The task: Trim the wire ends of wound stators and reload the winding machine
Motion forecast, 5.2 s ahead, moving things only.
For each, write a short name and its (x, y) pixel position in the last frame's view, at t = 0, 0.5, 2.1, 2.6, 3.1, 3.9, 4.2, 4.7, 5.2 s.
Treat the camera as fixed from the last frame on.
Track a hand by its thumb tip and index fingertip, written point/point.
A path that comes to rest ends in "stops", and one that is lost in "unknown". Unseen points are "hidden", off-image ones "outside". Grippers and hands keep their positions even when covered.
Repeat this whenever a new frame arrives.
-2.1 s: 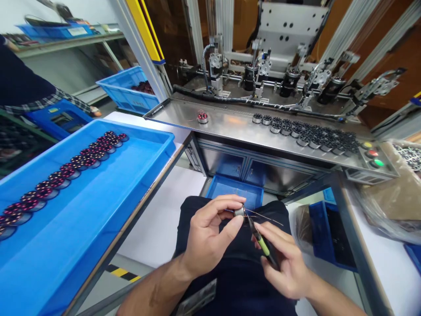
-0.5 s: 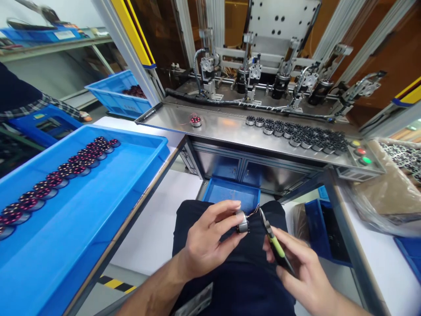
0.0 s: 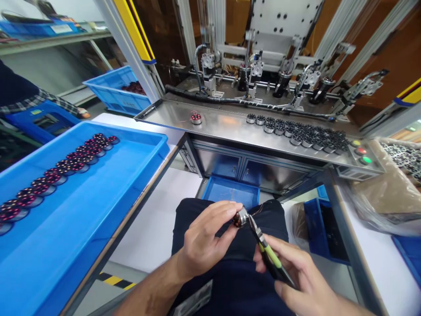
red-wound stator with metal ring: (241, 218) (238, 216) (126, 201) (65, 182) (90, 175) hidden hidden hidden hidden
green and black wire cutters: (267, 250) (265, 244) (226, 118) (218, 121) (217, 121) (215, 121) (216, 119) (220, 121) (220, 121)
red-wound stator with metal ring: (196, 118) (196, 118) (196, 118) (196, 118) (196, 118) (193, 119) (186, 109) (222, 201) (236, 214)
left hand: (236, 224)/(241, 209) (235, 223)/(240, 207) (134, 208)/(121, 188) (70, 174)/(62, 173) (93, 170)/(86, 167) (197, 114)/(196, 107) (194, 114)/(185, 97) (223, 212)/(212, 190) (239, 226)/(230, 201)
right hand: (277, 282)/(261, 234) (270, 272)/(256, 232) (226, 125)/(227, 113) (218, 125)/(222, 121) (216, 124)/(220, 120) (213, 124)/(217, 118) (211, 117)/(215, 111) (233, 205)/(235, 217) (259, 259)/(249, 249)

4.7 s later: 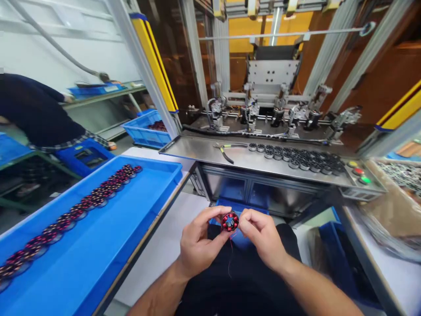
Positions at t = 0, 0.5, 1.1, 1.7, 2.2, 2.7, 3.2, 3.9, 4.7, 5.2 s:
red-wound stator with metal ring: (230, 222) (242, 235) (243, 228) (243, 233) (249, 233) (244, 230) (247, 242) stops
left hand: (230, 232)/(221, 210) (245, 245)/(235, 219) (246, 241)/(235, 210) (248, 245)/(237, 211) (253, 245)/(252, 219) (253, 241)/(248, 220) (249, 249)/(250, 226) (251, 251)/(249, 227) (254, 253)/(254, 226) (255, 253)/(254, 227)
right hand: (237, 223)/(241, 236) (263, 277)/(254, 269) (261, 264)/(256, 257) (250, 257)/(259, 265) (254, 245)/(263, 244) (257, 234)/(258, 244) (258, 233)/(258, 240) (261, 227)/(259, 231) (268, 239)/(268, 245) (262, 247)/(263, 253)

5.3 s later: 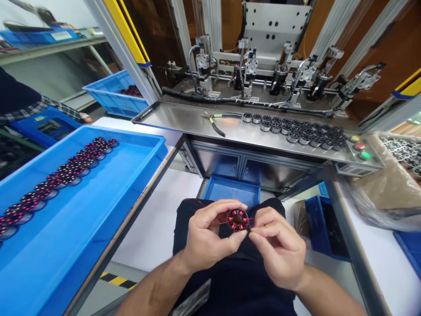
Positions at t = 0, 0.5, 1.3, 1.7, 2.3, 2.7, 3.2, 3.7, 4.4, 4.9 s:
red-wound stator with metal ring: (237, 220) (240, 232) (242, 223) (243, 214) (245, 224) (249, 214) (250, 225) (250, 223) (247, 219) (246, 219)
left hand: (245, 232)/(245, 207) (250, 250)/(252, 218) (253, 237)/(240, 213) (231, 218)/(246, 207) (230, 246)/(235, 211) (248, 232)/(249, 209) (242, 218)/(255, 230) (244, 225)/(252, 222) (242, 213)/(252, 227) (243, 215)/(251, 223)
right hand: (252, 232)/(252, 240) (254, 260)/(244, 239) (259, 223)/(254, 229) (259, 216)/(253, 223) (261, 219)/(256, 229) (266, 219)/(259, 225) (265, 226)/(258, 230) (260, 236)/(260, 220) (264, 223)/(260, 228) (258, 225)/(254, 222)

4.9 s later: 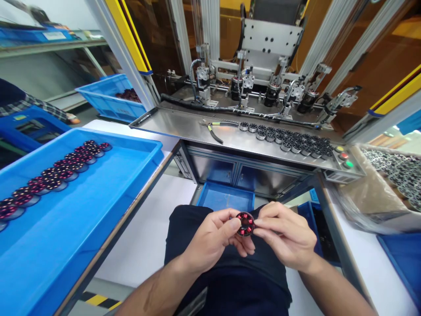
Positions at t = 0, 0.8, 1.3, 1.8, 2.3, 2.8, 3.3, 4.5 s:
red-wound stator with metal ring: (245, 224) (252, 223) (247, 230) (251, 246) (249, 217) (244, 212) (239, 207) (243, 214)
left hand: (243, 220)/(249, 227) (246, 216)/(258, 228) (238, 207)/(261, 233) (230, 206)/(260, 223) (251, 244)/(237, 214) (253, 233)/(246, 206) (244, 229)/(240, 200) (249, 235)/(248, 207)
right hand: (256, 229)/(253, 226) (266, 227)/(260, 230) (268, 226)/(264, 236) (269, 230)/(264, 239) (273, 212)/(270, 223) (265, 214)/(266, 229) (243, 223)/(244, 234) (253, 228)/(249, 224)

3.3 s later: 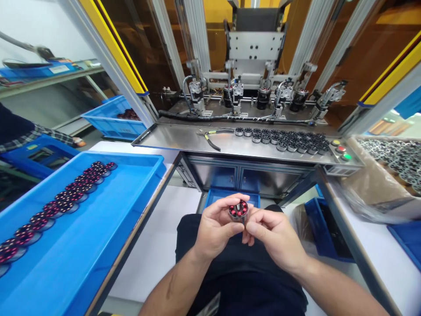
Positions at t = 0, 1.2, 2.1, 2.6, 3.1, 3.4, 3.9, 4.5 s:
red-wound stator with metal ring: (239, 211) (242, 217) (253, 220) (252, 221) (251, 223) (249, 229) (228, 232) (179, 214)
left hand: (244, 231)/(238, 204) (251, 237)/(246, 210) (254, 248)/(243, 202) (257, 238)/(253, 208) (256, 235)/(256, 213) (249, 236)/(260, 219) (232, 242)/(235, 224) (177, 211)/(180, 204)
right hand: (244, 226)/(246, 237) (254, 230)/(247, 227) (248, 228)/(254, 209) (263, 231)/(261, 233) (270, 219)/(273, 229) (268, 240)/(271, 232) (254, 188)/(255, 186) (206, 145)/(210, 134)

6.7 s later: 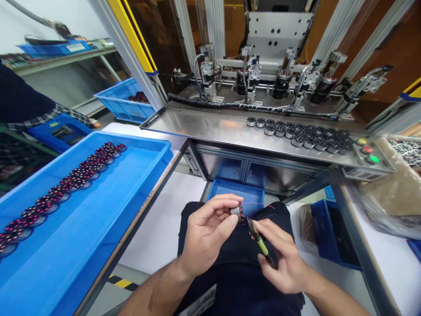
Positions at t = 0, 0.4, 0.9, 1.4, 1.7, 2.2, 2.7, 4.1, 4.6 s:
green and black wire cutters: (261, 244) (261, 242) (260, 240) (265, 230) (276, 239) (272, 252) (267, 247) (265, 246) (266, 240)
red-wound stator with metal ring: (237, 212) (239, 214) (240, 221) (241, 220) (240, 220) (240, 218) (238, 217) (236, 216) (235, 214)
left hand: (237, 215)/(239, 206) (238, 219)/(243, 210) (240, 227)/(244, 216) (242, 235)/(244, 223) (239, 228)/(241, 215) (235, 223)/(237, 213) (233, 225)/(232, 211) (232, 226)/(229, 207) (232, 224)/(229, 204)
right hand: (262, 256)/(252, 224) (264, 253)/(251, 226) (262, 253)/(250, 220) (265, 242)/(256, 214) (275, 258)/(265, 222) (280, 291)/(264, 238) (273, 283)/(261, 234) (262, 275)/(246, 232) (265, 263)/(250, 228)

